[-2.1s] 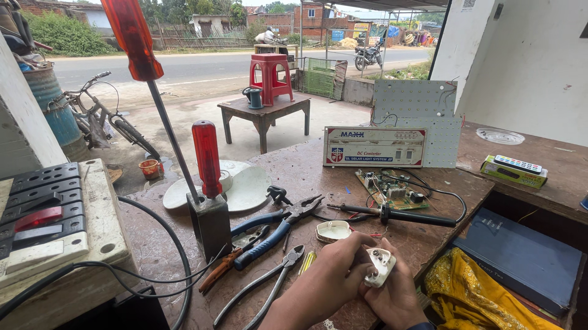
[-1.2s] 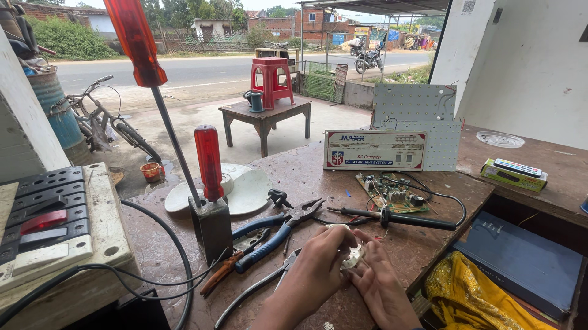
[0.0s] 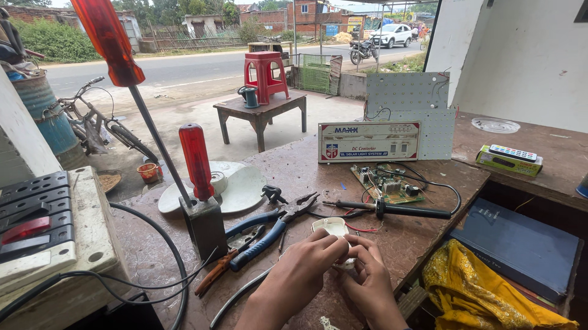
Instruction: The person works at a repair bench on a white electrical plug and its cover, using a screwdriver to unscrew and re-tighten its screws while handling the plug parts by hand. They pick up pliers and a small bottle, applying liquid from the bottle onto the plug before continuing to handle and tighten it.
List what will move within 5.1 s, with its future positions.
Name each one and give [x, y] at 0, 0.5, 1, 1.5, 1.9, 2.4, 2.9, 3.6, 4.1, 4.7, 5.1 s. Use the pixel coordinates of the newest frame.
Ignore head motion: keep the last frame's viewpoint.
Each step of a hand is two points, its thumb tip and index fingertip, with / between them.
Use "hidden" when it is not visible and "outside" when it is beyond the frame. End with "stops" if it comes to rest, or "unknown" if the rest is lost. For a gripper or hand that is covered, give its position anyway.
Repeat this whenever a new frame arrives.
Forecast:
white three-pin plug body: [345, 261] [344, 251] [343, 251] [343, 250] [344, 247] [344, 250] [344, 248] [346, 244] [344, 242] [341, 236] [335, 231]
left hand: [326, 265]/[347, 252] [324, 264]/[335, 256] [324, 263]/[336, 253] [320, 265]/[336, 253] [319, 262]/[330, 252] [320, 262]/[332, 253] [318, 264]/[332, 253] [324, 257]/[334, 246] [328, 252]/[334, 239] [340, 241]/[326, 231] [324, 231]/[318, 224]
right hand: [336, 274]/[340, 260] [338, 272]/[336, 259] [338, 269]/[335, 253] [337, 270]/[335, 256] [338, 270]/[333, 258] [341, 269]/[337, 256] [342, 271]/[335, 257] [346, 270]/[337, 255] [344, 266]/[341, 249] [345, 258]/[346, 235] [343, 253]/[355, 224]

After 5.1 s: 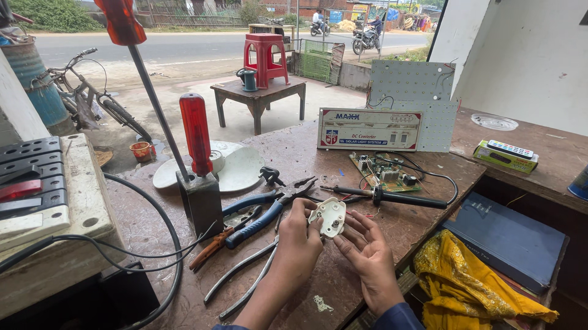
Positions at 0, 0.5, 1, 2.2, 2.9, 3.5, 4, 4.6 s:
white three-pin plug body: [331, 217] [344, 225] [347, 232] stops
left hand: [319, 217]/[314, 210] [332, 230]/[325, 225] [323, 245]/[322, 238] [330, 258]/[340, 240] [326, 237]/[330, 223] [315, 241]/[328, 217] [313, 232]/[326, 214] [326, 238]/[330, 222]

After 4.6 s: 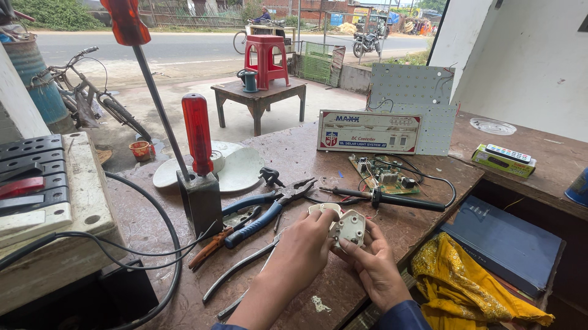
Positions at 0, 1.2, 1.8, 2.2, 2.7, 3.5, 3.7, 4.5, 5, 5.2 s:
left hand: [324, 239]/[329, 222] [332, 244]/[338, 222] [335, 241]/[336, 224] [332, 237]/[333, 223] [335, 248]/[338, 229] [336, 261]/[334, 245] [337, 260]/[335, 245] [337, 261]/[337, 248] [341, 249]/[335, 247] [342, 248]/[335, 246]
right hand: [344, 241]/[353, 216] [346, 243]/[357, 222] [351, 243]/[355, 220] [347, 243]/[354, 219] [352, 241]/[360, 222] stops

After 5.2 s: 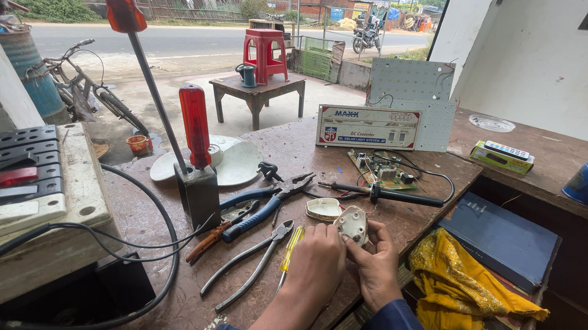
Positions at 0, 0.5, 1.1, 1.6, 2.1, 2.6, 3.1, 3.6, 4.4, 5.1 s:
left hand: [340, 243]/[333, 242] [330, 259]/[332, 239] [335, 237]/[329, 244] [330, 249]/[335, 234] [333, 253]/[331, 239] [330, 234]/[323, 248] [333, 252]/[335, 236] [331, 254]/[328, 240] [316, 211]/[310, 216] [296, 212]/[295, 203]

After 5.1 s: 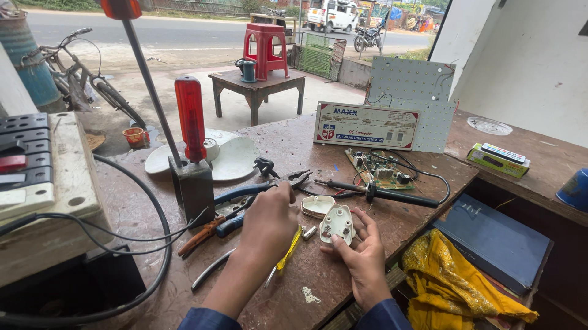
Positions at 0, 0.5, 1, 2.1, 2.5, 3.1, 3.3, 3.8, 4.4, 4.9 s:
white three-pin plug body: [337, 225] [332, 228] [342, 226] [347, 234] [347, 240] [350, 241] [348, 244] [352, 248] stops
small white nozzle bottle: hidden hidden hidden hidden hidden hidden hidden [229, 245] [310, 204] [318, 210]
left hand: [291, 209]/[290, 199] [349, 278]/[339, 268] [270, 290]/[257, 279] [18, 267]/outside [10, 263]/outside [36, 259]/[9, 261] [60, 258]/[31, 259] [238, 251]/[220, 238] [304, 215]/[309, 193] [298, 235]/[311, 201]
right hand: [334, 236]/[354, 209] [323, 236]/[346, 205] [324, 224]/[338, 212] [351, 226]/[339, 214] [356, 227]/[332, 219] [363, 220]/[330, 227] [361, 223]/[330, 226] [366, 228]/[336, 230] stops

